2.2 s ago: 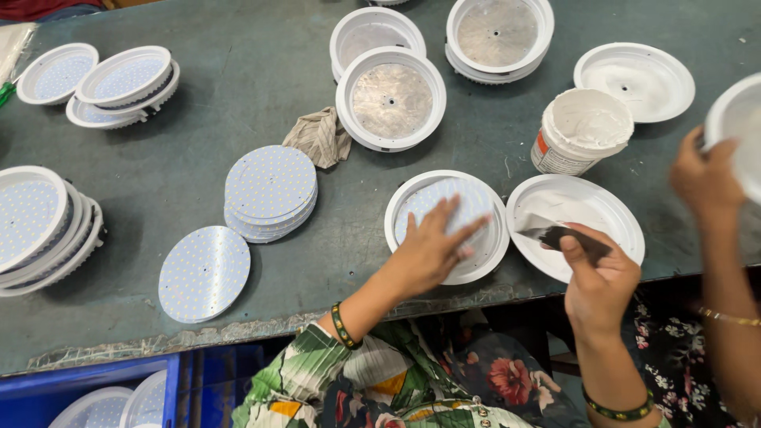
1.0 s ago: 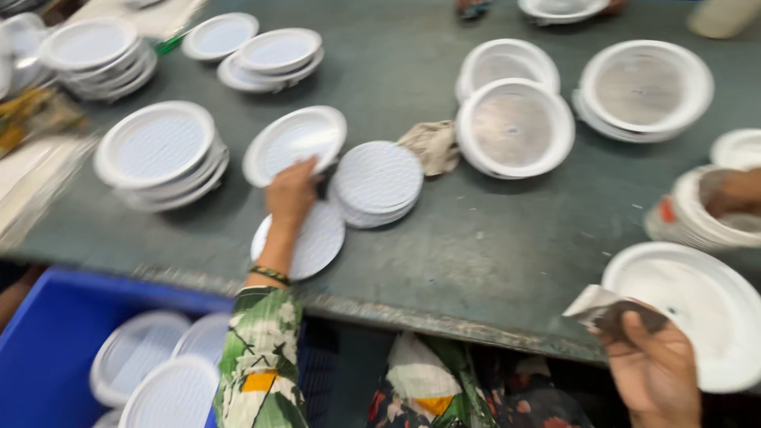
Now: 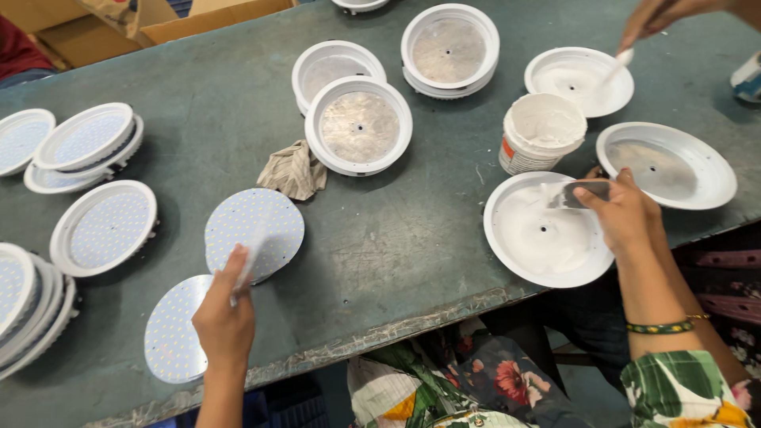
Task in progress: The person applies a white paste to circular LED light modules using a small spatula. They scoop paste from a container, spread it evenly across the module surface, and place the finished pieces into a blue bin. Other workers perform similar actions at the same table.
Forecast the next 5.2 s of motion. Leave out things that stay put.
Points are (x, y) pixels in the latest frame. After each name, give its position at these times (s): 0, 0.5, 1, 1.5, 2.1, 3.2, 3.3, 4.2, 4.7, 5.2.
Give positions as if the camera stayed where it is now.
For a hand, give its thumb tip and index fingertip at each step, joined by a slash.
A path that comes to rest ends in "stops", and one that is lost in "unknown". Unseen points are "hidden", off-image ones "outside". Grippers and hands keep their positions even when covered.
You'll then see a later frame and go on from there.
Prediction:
small metal spatula: (577, 195) (508, 210) (390, 249) (371, 282) (388, 338) (375, 305) (366, 293) (419, 363) (399, 316) (436, 338)
round white lamp housing: (549, 229) (463, 248) (393, 271) stops
round LED board: (250, 259) (363, 282) (405, 285) (393, 283) (384, 294) (383, 301) (387, 306) (403, 307) (420, 301) (419, 311)
left hand: (242, 283)/(240, 255) (318, 298)/(341, 277) (358, 296)/(385, 270) (356, 292)/(385, 268) (322, 303)/(372, 276) (329, 319)/(338, 272) (330, 320)/(338, 271) (332, 306)/(356, 265) (356, 299)/(404, 279) (347, 303)/(396, 285)
right hand: (578, 192)/(578, 184) (523, 206)/(524, 196) (416, 254)/(389, 244) (401, 292)/(378, 281) (412, 352)/(396, 346) (403, 310)/(376, 304) (396, 300)/(369, 292) (443, 379)/(429, 369) (429, 319)/(408, 316) (463, 328)/(442, 328)

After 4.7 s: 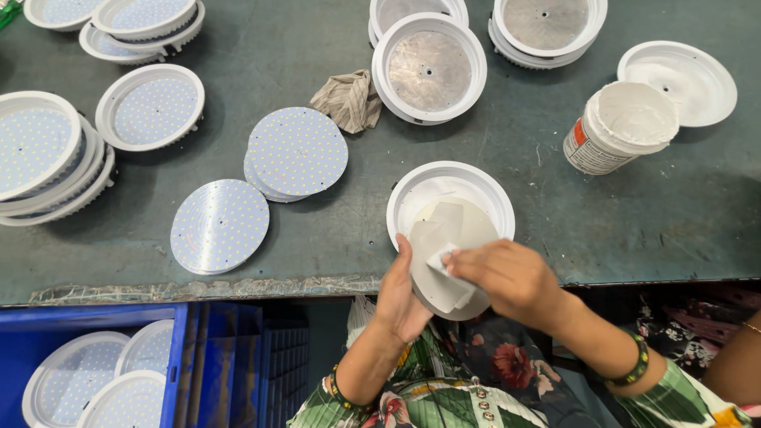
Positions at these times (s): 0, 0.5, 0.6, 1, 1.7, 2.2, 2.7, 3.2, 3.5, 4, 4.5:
small metal spatula: (445, 262) (476, 293) (484, 232) (487, 252) (453, 290) (456, 213) (457, 274) (500, 262) (541, 266) (585, 227) (526, 239)
round white lamp housing: (451, 216) (451, 216) (451, 216) (451, 216) (451, 216) (451, 216) (451, 216) (451, 216) (445, 223) (426, 208) (137, 92)
round LED board: (453, 258) (450, 267) (457, 276) (452, 271) (429, 239) (445, 248) (434, 241) (402, 199) (444, 220) (425, 209) (141, 95)
left hand: (398, 237)/(448, 231) (388, 239)/(439, 235) (393, 245)/(441, 243) (391, 245)/(435, 239) (375, 236)/(413, 215) (387, 234)/(419, 209) (375, 235)/(403, 208) (366, 201)/(382, 168) (467, 272)/(483, 235) (412, 253)/(423, 231) (183, 125)/(179, 111)
right hand: (474, 273)/(456, 264) (506, 291)/(486, 285) (514, 252)/(491, 245) (516, 262)/(495, 256) (481, 310)/(458, 291) (480, 224)/(466, 217) (485, 291)/(465, 280) (524, 279)/(508, 265) (552, 270)/(544, 258) (601, 236)/(601, 235) (540, 240)/(534, 236)

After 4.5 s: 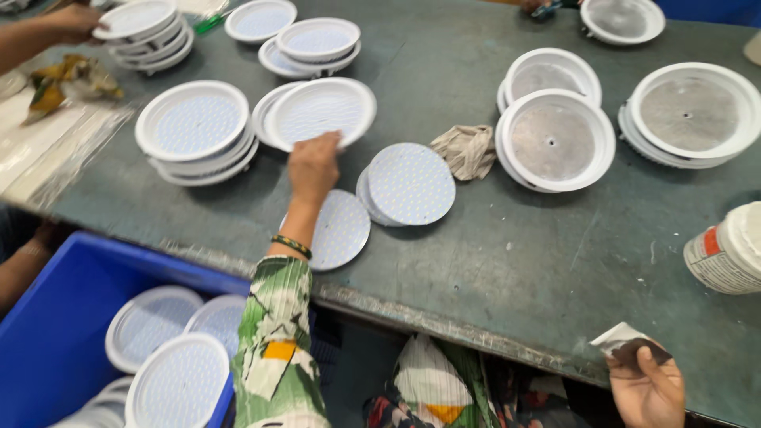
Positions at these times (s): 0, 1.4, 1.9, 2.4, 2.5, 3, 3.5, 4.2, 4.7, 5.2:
small metal spatula: (628, 346) outside outside outside outside outside outside (707, 244) (577, 285) (602, 262)
round white lamp housing: (320, 115) (304, 110) stops
round LED board: (320, 118) (304, 112) stops
round LED board: (411, 183) hidden hidden (431, 260) (460, 277) (666, 376) (548, 307) (608, 289) (574, 279) (567, 291)
right hand: (645, 353)/(638, 345) outside outside outside outside outside outside (730, 263)/(729, 245) (580, 315)/(572, 291) (621, 284)/(615, 262)

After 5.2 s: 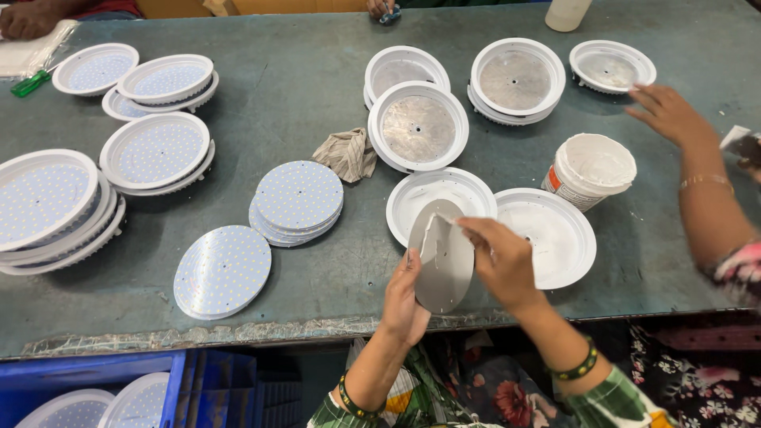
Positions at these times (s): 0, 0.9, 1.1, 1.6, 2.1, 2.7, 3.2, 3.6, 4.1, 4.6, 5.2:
small metal spatula: (452, 221) (429, 254) (428, 278) (455, 247) (434, 306) (461, 252) (455, 287) (474, 257) (461, 256) (455, 313) (436, 228)
round LED board: (440, 256) (436, 262) (435, 262) (440, 268) (427, 270) (439, 279) (431, 255) (442, 260) (444, 266) (432, 256) (444, 267)
left hand: (411, 250)/(439, 237) (403, 242)/(435, 234) (402, 241)/(432, 232) (397, 245)/(433, 240) (385, 247)/(422, 237) (390, 259)/(427, 251) (388, 258)/(414, 237) (393, 258)/(424, 239) (398, 260)/(433, 243) (390, 253)/(416, 230) (403, 256)/(422, 231)
right hand: (472, 235)/(459, 218) (460, 266)/(443, 251) (460, 292)/(440, 279) (474, 257)/(463, 246) (464, 320)/(445, 310) (490, 262)/(471, 259) (476, 305)/(462, 287) (495, 270)/(476, 258) (489, 269)/(472, 257) (480, 314)/(467, 300) (457, 239)/(447, 226)

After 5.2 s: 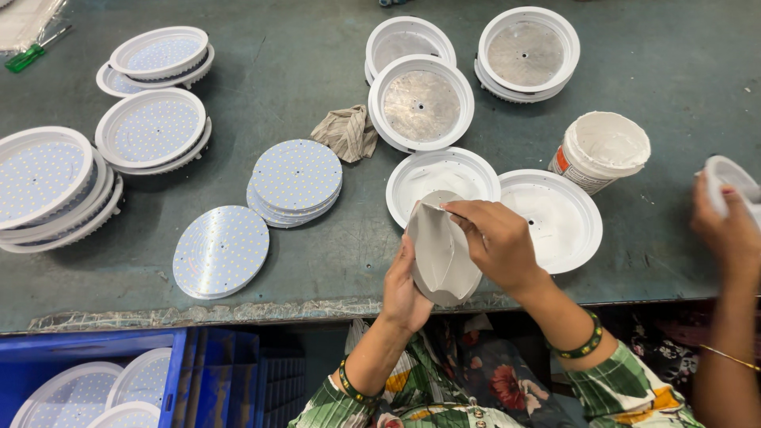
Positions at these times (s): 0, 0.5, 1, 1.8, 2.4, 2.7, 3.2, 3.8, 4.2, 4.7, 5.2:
small metal spatula: (438, 207) (418, 273) (456, 307) (508, 293) (514, 275) (519, 269) (506, 268) (483, 272) (574, 270) (580, 211) (467, 218)
round white lamp housing: (444, 194) (444, 194) (444, 194) (448, 195) (431, 204) (365, 215) (149, 115) stops
round LED board: (445, 247) (432, 251) (434, 254) (446, 197) (430, 205) (324, 172) (152, 118) stops
round white lamp housing: (540, 221) (540, 221) (540, 221) (540, 221) (540, 221) (540, 221) (540, 221) (540, 221) (540, 221) (538, 220) (458, 214)
round LED board: (297, 175) (297, 175) (297, 175) (297, 175) (297, 175) (297, 175) (297, 175) (297, 175) (330, 201) (350, 263) (428, 253)
left hand: (403, 235)/(424, 210) (383, 230)/(413, 204) (379, 229)/(421, 213) (475, 213)/(480, 179) (427, 255)/(455, 229) (355, 260)/(353, 228) (196, 139)/(184, 114) (296, 172)/(264, 132) (332, 234)/(343, 193) (309, 270)/(323, 253) (387, 249)/(397, 214)
right hand: (459, 219)/(449, 206) (449, 283)/(431, 273) (474, 324)/(464, 314) (522, 302)/(518, 291) (534, 286)/(534, 277) (534, 275)/(533, 266) (510, 258)/(510, 252) (496, 280)/(496, 269) (584, 269)/(582, 259) (589, 209)/(587, 204) (489, 228)/(486, 217)

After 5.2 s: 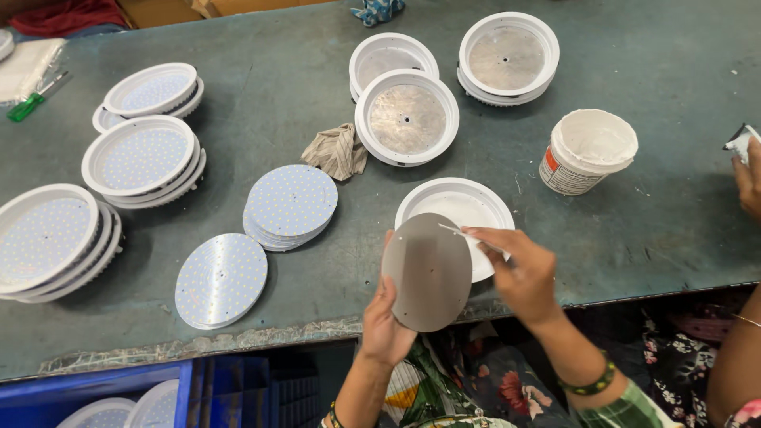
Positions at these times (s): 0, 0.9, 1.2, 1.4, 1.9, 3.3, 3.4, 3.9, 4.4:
small metal spatula: (464, 233) (407, 311) (424, 341) (491, 291) (595, 114) (543, 165) (495, 197) (430, 239) (426, 238)
round LED board: (427, 272) (409, 275) (409, 285) (381, 267) (389, 288) (449, 268) (450, 261) (428, 276) (424, 274)
left hand: (385, 272)/(394, 235) (367, 271)/(381, 233) (350, 272)/(374, 237) (325, 268)/(343, 232) (330, 288)/(349, 256) (391, 263)/(426, 247) (393, 258)/(430, 242) (375, 272)/(418, 253) (389, 271)/(419, 249)
right hand: (486, 242)/(482, 230) (429, 331)/(414, 320) (438, 363)/(431, 353) (531, 301)/(515, 293) (601, 117)/(586, 112) (559, 172)/(553, 158) (516, 206)/(506, 191) (458, 260)/(439, 246) (448, 249)/(433, 236)

